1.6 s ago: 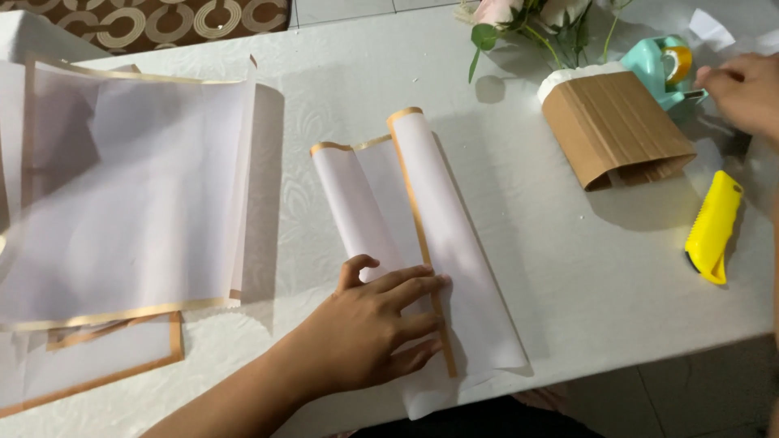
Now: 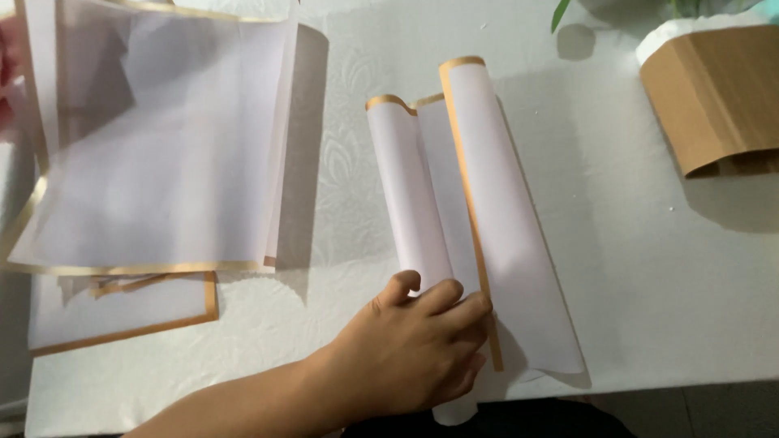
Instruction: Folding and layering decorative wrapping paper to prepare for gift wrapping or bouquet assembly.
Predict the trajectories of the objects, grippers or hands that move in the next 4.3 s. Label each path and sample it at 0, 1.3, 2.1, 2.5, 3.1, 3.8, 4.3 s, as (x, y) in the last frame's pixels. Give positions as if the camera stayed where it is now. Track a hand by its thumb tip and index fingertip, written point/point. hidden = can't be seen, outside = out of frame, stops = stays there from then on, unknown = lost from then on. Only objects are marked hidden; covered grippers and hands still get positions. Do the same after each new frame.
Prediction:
white gold-edged wrapping paper sheet: (469, 231) (475, 237) (459, 248) (469, 234) (477, 223) (482, 221) (476, 214)
left hand: (480, 355)/(465, 334) (490, 415)/(481, 342) (461, 412)/(439, 412) (473, 353)/(477, 324) (509, 363)/(507, 343) (503, 348)/(502, 328) (493, 349)/(486, 340)

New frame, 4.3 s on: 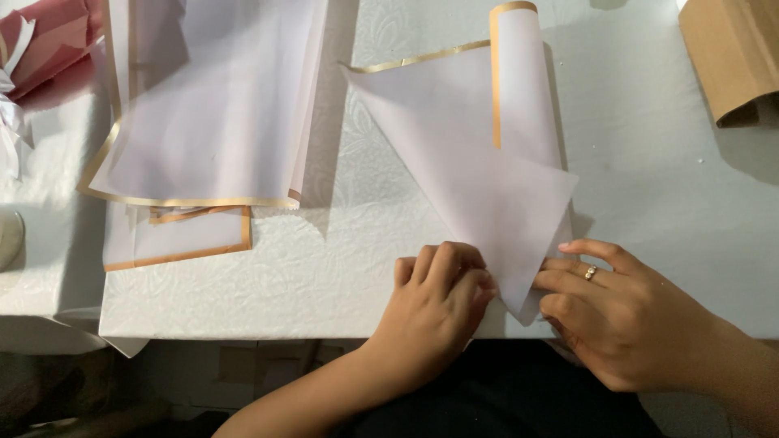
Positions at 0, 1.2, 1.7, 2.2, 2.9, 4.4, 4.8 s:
white gold-edged wrapping paper sheet: (480, 161) (495, 169) (506, 175) (479, 176) (481, 170) stops
left hand: (487, 290)/(482, 283) (458, 314)/(418, 245) (355, 358)/(347, 325) (297, 396)/(329, 337) (438, 350)/(435, 293) (482, 320)/(499, 272) (483, 314)/(486, 263)
right hand: (557, 319)/(551, 317) (551, 322)/(553, 318) (546, 324)/(549, 319) (527, 333)/(540, 317) (553, 326)/(560, 321) (540, 305)/(558, 320) (529, 309)/(539, 312)

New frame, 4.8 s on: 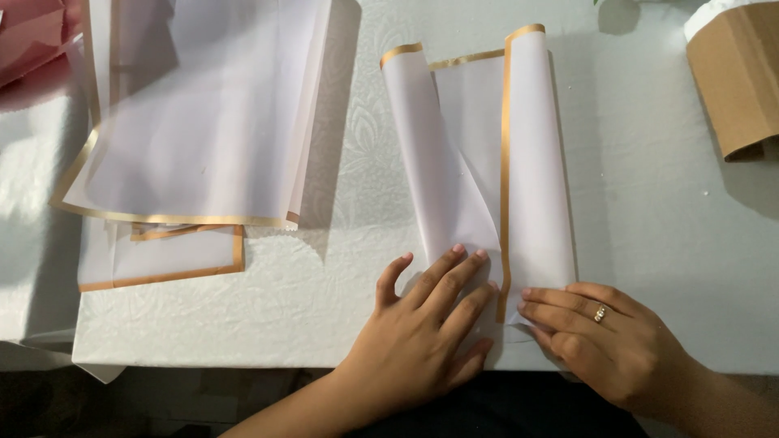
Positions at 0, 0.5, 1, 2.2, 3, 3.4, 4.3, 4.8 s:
white gold-edged wrapping paper sheet: (487, 189) (485, 190) (486, 192) (492, 194) (507, 185) (496, 185) stops
left hand: (484, 337)/(488, 286) (481, 334)/(484, 289) (464, 306)/(460, 248) (462, 339)/(480, 300) (448, 336)/(482, 291) (446, 336)/(480, 290) (441, 336)/(483, 291) (459, 317)/(477, 291)
right hand: (532, 335)/(542, 338) (537, 349)/(539, 343) (522, 353)/(540, 354) (541, 350)/(551, 359) (559, 324)/(564, 334) (551, 333)/(572, 352) (547, 350)/(559, 357) (547, 350)/(559, 361)

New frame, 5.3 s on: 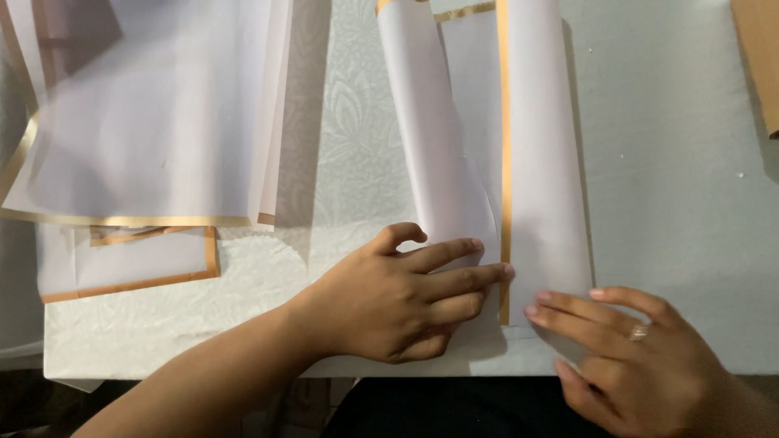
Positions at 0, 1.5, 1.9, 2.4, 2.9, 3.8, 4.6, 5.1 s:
left hand: (446, 325)/(472, 296) (447, 348)/(490, 290) (446, 345)/(490, 288) (447, 332)/(486, 279) (447, 352)/(465, 300) (455, 350)/(477, 300) (424, 297)/(502, 292) (424, 306)/(513, 294)
right hand: (562, 370)/(581, 366) (494, 233)/(478, 215) (514, 235)/(513, 221) unknown

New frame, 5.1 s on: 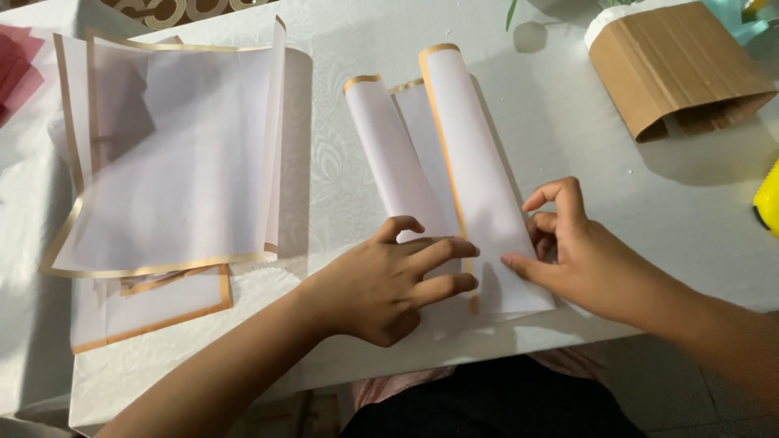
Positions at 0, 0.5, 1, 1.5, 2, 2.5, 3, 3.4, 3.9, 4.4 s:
white gold-edged wrapping paper sheet: (448, 195) (440, 176) (434, 176) (425, 172) (424, 173) (424, 172) (426, 170) (436, 175) (439, 163) (432, 170)
piece of clear tape: hidden hidden (559, 235) (535, 260) (534, 260) (539, 264) (548, 267) (548, 267) (543, 275) hidden
left hand: (407, 308)/(471, 280) (465, 274)/(496, 225) (487, 294)/(508, 232) (484, 295)/(510, 232) (484, 296)/(509, 234) (484, 298)/(510, 233) (486, 299)/(514, 235) (487, 297)/(513, 233) (514, 257)/(526, 252) (508, 249)/(509, 266)
right hand: (508, 261)/(535, 218) (534, 190)/(559, 144) (575, 245)/(572, 244) (541, 260)/(551, 247) (537, 259)/(558, 253) (542, 264)/(568, 256) (539, 210)/(550, 177) (532, 207)/(524, 161) (533, 208)/(530, 165) (594, 213)/(601, 200)

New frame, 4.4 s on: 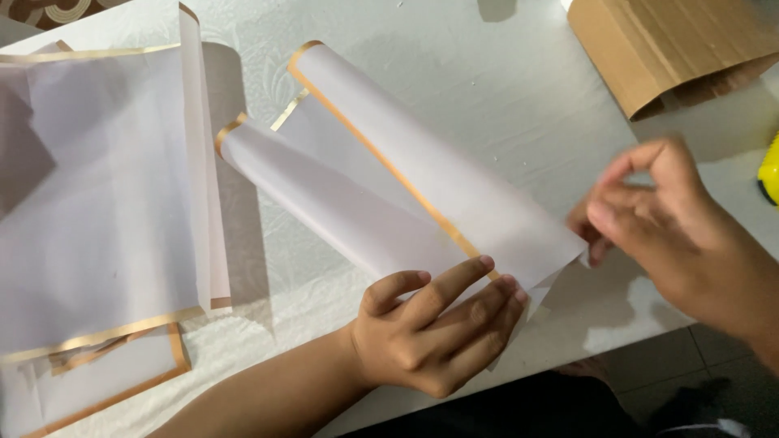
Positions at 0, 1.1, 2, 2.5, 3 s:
white gold-edged wrapping paper sheet: (404, 195) (397, 190) (406, 185) (388, 214) (385, 225)
left hand: (508, 289)/(510, 306) (506, 287)/(513, 297) (510, 295)/(516, 304) (465, 434)/(465, 373) (452, 367)/(438, 313)
right hand: (598, 216)/(602, 195) (558, 300)/(549, 312) (562, 366)/(544, 316) unknown

